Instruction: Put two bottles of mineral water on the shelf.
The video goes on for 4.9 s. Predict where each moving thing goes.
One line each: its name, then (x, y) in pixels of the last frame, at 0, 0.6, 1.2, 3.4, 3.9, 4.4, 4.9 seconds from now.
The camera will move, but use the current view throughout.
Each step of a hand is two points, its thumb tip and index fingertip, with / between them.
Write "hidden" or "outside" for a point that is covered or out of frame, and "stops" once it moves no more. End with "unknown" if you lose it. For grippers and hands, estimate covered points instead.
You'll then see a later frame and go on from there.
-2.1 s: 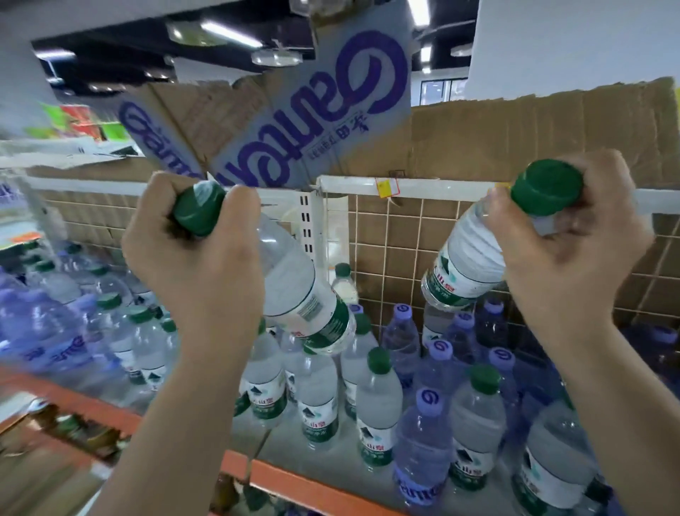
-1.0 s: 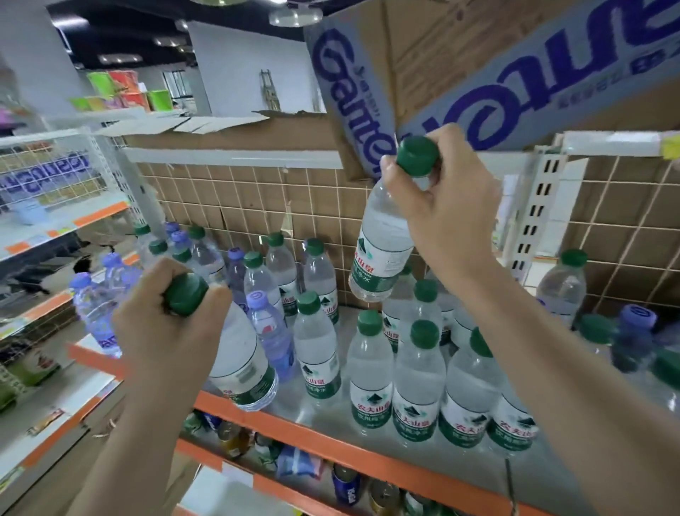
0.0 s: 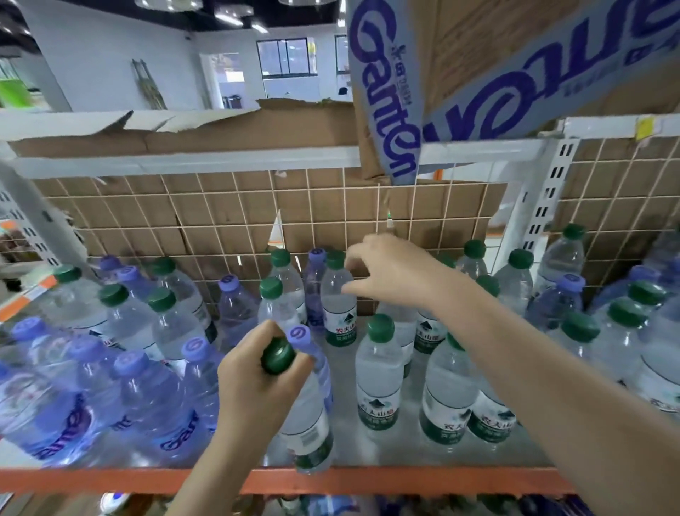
green-capped water bottle: (301, 413) (274, 402) (293, 372) hidden hidden hidden hidden
purple-capped Ganten water bottle: (312, 364) (316, 352) (324, 281) outside outside outside outside
purple-capped Ganten water bottle: (204, 383) (204, 383) (204, 383) outside outside outside outside
left hand: (304, 359)/(275, 366) (281, 355)/(260, 359) (305, 319)/(283, 312) outside outside (636, 248)/(623, 244) (621, 252)/(601, 248)
right hand: (341, 286)/(347, 269) (301, 320)/(314, 311) (310, 223)/(333, 222) outside outside outside outside

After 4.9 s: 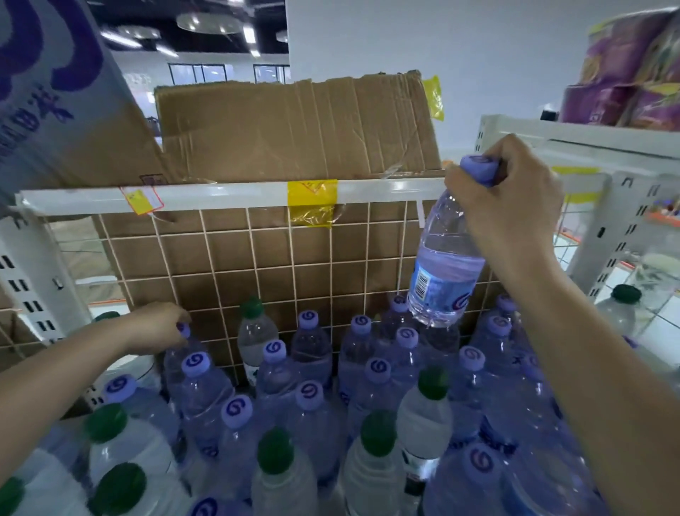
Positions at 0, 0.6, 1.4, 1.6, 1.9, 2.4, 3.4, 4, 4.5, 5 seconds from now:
purple-capped Ganten water bottle: (449, 250) (545, 250) (553, 362) (552, 368) (554, 365) (554, 365) hidden hidden hidden hidden
purple-capped Ganten water bottle: (186, 362) (197, 355) (214, 345) (214, 345) (214, 345) (214, 345) hidden hidden hidden hidden
green-capped water bottle: (424, 431) (424, 431) (424, 431) (424, 431) (424, 431) (430, 427) hidden hidden hidden outside
green-capped water bottle: (616, 314) (616, 314) (616, 314) (616, 314) (610, 319) (601, 327) hidden hidden hidden outside
left hand: (183, 341)/(179, 334) (235, 290)/(199, 298) (264, 305)/(243, 306) (265, 303)/(246, 307) (362, 291)/(344, 290) (458, 404)/(436, 384) unknown
right hand: (456, 166)/(476, 175) (539, 168)/(563, 175) (535, 319)/(551, 322) (532, 328)/(541, 333) (574, 281)/(600, 282) (601, 311)/(617, 299) unknown

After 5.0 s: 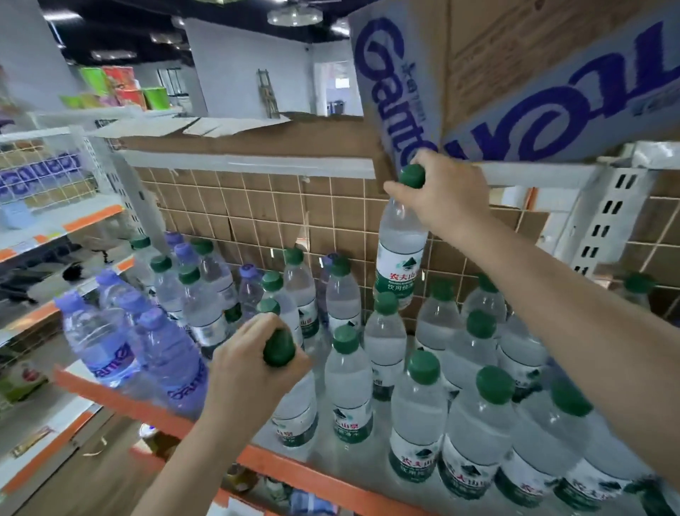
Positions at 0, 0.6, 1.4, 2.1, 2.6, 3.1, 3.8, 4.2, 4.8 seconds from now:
green-capped water bottle: (291, 394) (306, 384) (301, 373) (301, 373) (301, 373) hidden hidden hidden hidden
green-capped water bottle: (402, 243) (377, 307) (373, 306) (373, 306) (373, 306) hidden hidden hidden hidden
purple-capped Ganten water bottle: (251, 293) (251, 293) (253, 304) (246, 259) (334, 253) outside outside outside outside
purple-capped Ganten water bottle: (325, 279) (325, 279) (319, 291) (318, 257) (379, 164) outside hidden outside hidden
left hand: (300, 352)/(286, 348) (315, 345)/(300, 340) (260, 281)/(251, 272) (256, 227)/(251, 229) unknown
right hand: (383, 179)/(414, 177) (372, 284)/(391, 270) (319, 263)/(332, 259) (316, 230)/(325, 226) (396, 98)/(417, 109) unknown

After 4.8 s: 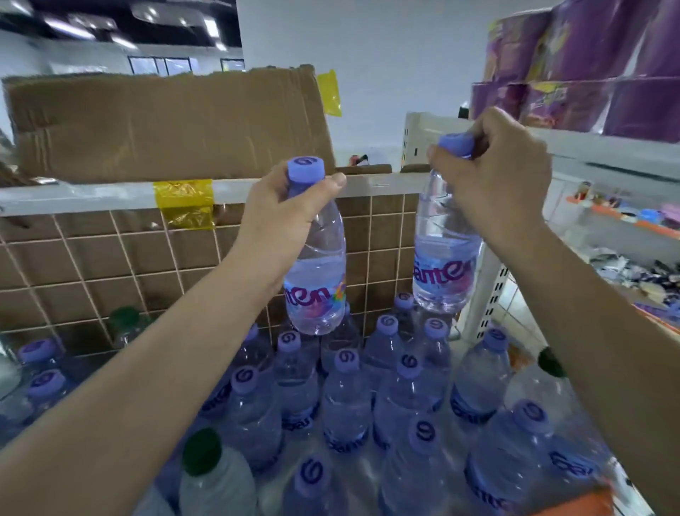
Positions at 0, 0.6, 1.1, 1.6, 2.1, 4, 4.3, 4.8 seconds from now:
purple-capped Ganten water bottle: (314, 253) (385, 252) (376, 296) (363, 328) (357, 343) hidden hidden hidden
purple-capped Ganten water bottle: (446, 232) (479, 287) (475, 330) (472, 335) (475, 333) hidden hidden hidden
green-capped water bottle: (537, 385) (537, 385) (537, 385) (537, 385) (537, 385) outside outside outside
green-capped water bottle: (216, 479) hidden hidden hidden hidden outside outside outside
left hand: (343, 172)/(333, 182) (402, 206)/(391, 201) (393, 266)/(381, 272) (384, 314)/(368, 309) (385, 293)/(364, 291) (208, 483)/(199, 476) outside outside
right hand: (436, 140)/(463, 147) (462, 236)/(482, 234) (476, 303)/(488, 305) (467, 312)/(483, 314) (475, 299)/(502, 298) (272, 317)/(325, 337) (102, 480)/(152, 505) outside

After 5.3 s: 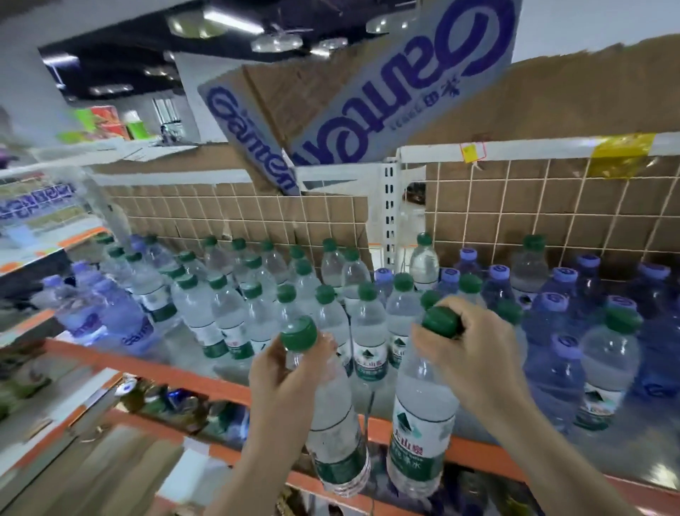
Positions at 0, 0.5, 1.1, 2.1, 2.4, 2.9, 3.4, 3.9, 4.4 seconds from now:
green-capped water bottle: (423, 410) (261, 336) (163, 304) (137, 306) (135, 307) (117, 297) (117, 297) (117, 297) hidden
green-capped water bottle: (329, 413) (163, 338) (105, 300) (150, 273) (140, 279) (92, 270) (92, 270) (92, 270) hidden
purple-capped Ganten water bottle: hidden hidden hidden (97, 301) (97, 301) (97, 301) (96, 300) (11, 270) (19, 280)
purple-capped Ganten water bottle: (124, 317) (124, 317) (124, 317) (124, 317) (124, 317) (124, 317) (123, 315) (49, 282) (74, 302)
left hand: (332, 327)/(324, 355) (171, 288)/(177, 293) (118, 266)/(122, 270) (172, 271)/(171, 267) (156, 265)/(162, 261) (101, 287)/(94, 278) (117, 306)/(111, 292) (40, 276)/(40, 265) (64, 280)/(65, 264)
right hand: (411, 331)/(438, 342) (245, 281)/(263, 286) (163, 259)/(177, 264) (134, 282)/(147, 274) (135, 284)/(150, 265) (90, 305)/(119, 282) (105, 326)/(137, 303) (38, 293)/(72, 271) (93, 319)/(94, 293)

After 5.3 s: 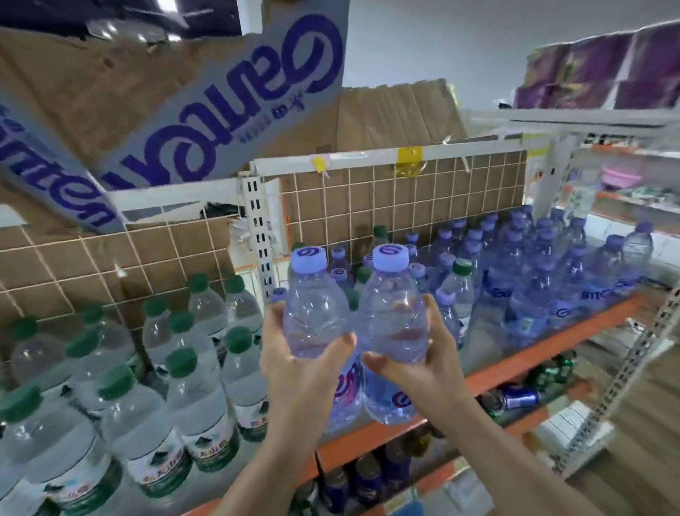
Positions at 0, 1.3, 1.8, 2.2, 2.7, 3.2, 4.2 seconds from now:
purple-capped Ganten water bottle: (321, 335) (445, 334) (437, 342) (425, 356) (410, 352) (414, 348) (422, 349)
purple-capped Ganten water bottle: (392, 332) (499, 294) (522, 280) (543, 269) stops
green-capped water bottle: (458, 300) (458, 300) (458, 300) (457, 306) (479, 303) (473, 310) (484, 306)
left hand: (358, 331)/(316, 296) (458, 332)/(420, 324) (455, 340)/(411, 330) (440, 351)/(403, 341) (431, 342)/(385, 342) (431, 340)/(385, 338) (417, 286)/(404, 292)
right hand: (363, 358)/(383, 308) (474, 313)/(489, 291) (486, 296)/(504, 269) (449, 277)/(451, 266) (476, 272)/(482, 277) (468, 279)/(474, 282) (481, 272)/(486, 277)

